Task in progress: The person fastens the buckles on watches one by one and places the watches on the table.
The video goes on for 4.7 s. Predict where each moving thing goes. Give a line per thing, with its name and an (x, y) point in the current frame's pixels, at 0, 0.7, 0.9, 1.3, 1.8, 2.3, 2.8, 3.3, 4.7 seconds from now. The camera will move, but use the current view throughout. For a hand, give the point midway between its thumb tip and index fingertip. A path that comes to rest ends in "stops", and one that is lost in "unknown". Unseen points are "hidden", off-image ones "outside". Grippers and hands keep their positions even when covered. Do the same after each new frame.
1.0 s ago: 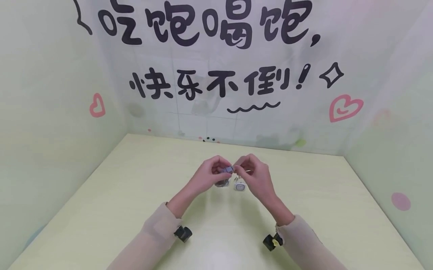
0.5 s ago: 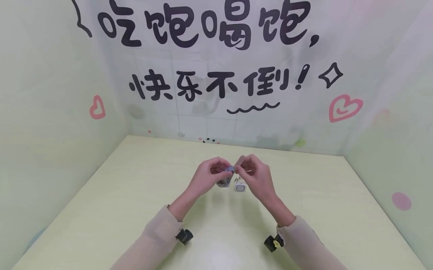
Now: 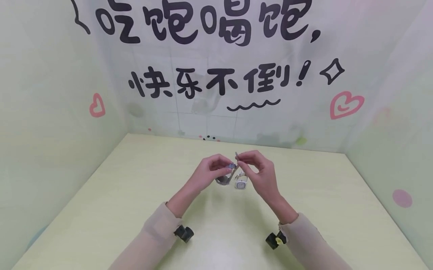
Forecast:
left hand: (226, 167) (223, 165) (223, 165) (223, 167) (226, 169) (223, 171) (221, 169) (223, 170) (218, 171)
right hand: (232, 160) (230, 167) (230, 167) (227, 168) (225, 171) (226, 169) (223, 171) (223, 172) (228, 166)

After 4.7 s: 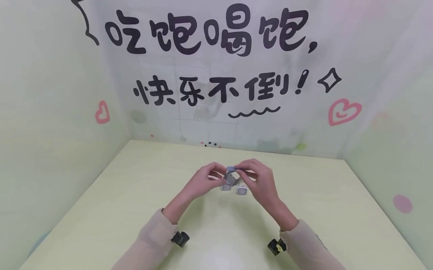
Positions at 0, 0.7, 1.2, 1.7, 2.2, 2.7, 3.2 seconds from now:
blue-gray strap watch: (231, 176) (231, 175) (230, 177) (230, 176) (227, 173) (221, 171) (214, 174)
left hand: (220, 175) (222, 170) (226, 171) (224, 169) (218, 165) (209, 165) (205, 172)
right hand: (230, 170) (230, 172) (228, 173) (230, 169) (224, 170) (216, 169) (208, 173)

